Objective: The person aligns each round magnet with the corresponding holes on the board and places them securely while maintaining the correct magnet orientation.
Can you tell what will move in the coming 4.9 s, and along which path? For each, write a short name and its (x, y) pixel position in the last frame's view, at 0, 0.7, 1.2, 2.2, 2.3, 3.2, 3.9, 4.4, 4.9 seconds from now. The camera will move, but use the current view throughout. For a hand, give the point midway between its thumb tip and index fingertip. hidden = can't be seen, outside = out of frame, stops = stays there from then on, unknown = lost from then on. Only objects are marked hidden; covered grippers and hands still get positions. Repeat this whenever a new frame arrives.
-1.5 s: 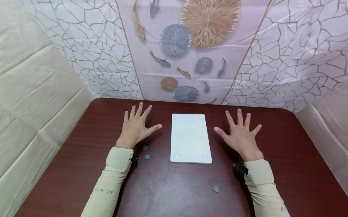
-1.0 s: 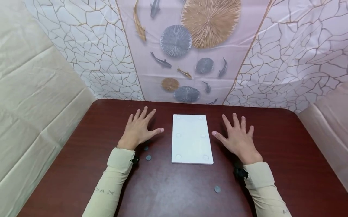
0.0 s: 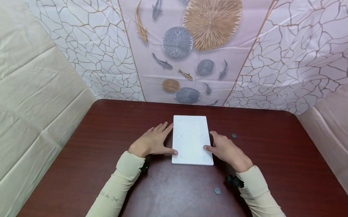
white rectangular board with round holes: (191, 139) (192, 139) (191, 140) (191, 143) (191, 143) (186, 144) (188, 145) (192, 149) (191, 149)
left hand: (178, 137) (182, 137) (182, 143) (185, 149) (185, 148) (187, 149) (186, 151) stops
right hand: (211, 140) (211, 142) (209, 146) (208, 156) (208, 158) (199, 161) (213, 137) (215, 138) (216, 143)

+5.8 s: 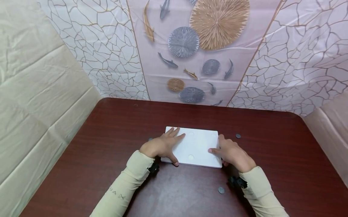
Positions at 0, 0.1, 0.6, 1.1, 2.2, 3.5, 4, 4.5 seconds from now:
left hand: (186, 148) (186, 148) (185, 148) (185, 148) (173, 142) stops
right hand: (218, 144) (218, 144) (219, 142) (219, 139) (235, 146) (242, 165) (242, 169) (242, 168)

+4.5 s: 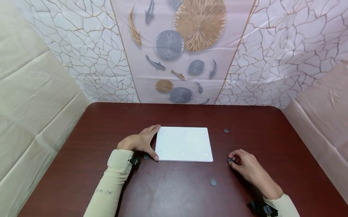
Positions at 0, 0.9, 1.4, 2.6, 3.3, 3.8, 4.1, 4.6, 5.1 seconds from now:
round dark gray magnet: (231, 160) (226, 153) (219, 148) (203, 141) (195, 138) (191, 137) (190, 136) (186, 135) (184, 133)
right hand: (231, 160) (227, 151) (220, 147) (206, 141) (197, 138) (194, 137) (193, 136) (189, 134) (187, 134)

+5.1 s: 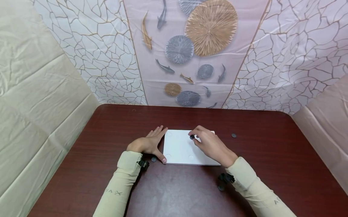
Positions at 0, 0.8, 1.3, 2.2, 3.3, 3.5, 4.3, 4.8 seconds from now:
round dark gray magnet: (192, 137) (187, 136) (183, 135) (177, 133) (170, 133) stops
right hand: (195, 138) (189, 137) (185, 136) (179, 133) (173, 133) stops

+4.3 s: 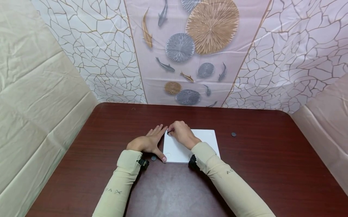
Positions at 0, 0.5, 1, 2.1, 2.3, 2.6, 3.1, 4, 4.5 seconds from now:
right hand: (172, 132) (172, 132) (176, 129) (191, 134) (194, 135) (198, 140) (207, 150) (216, 169) (220, 179)

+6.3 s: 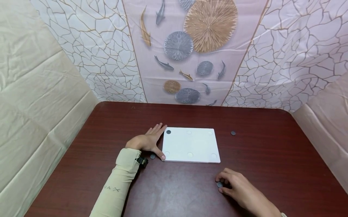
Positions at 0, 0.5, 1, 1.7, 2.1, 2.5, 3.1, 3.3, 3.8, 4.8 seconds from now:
round dark gray magnet: (220, 184) (220, 184) (219, 185) (218, 183) (218, 181) (216, 177) (215, 172) (214, 170) (212, 163) (206, 153)
right hand: (219, 185) (220, 185) (221, 184) (220, 183) (218, 181) (217, 176) (216, 171) (215, 169) (213, 164) (208, 153)

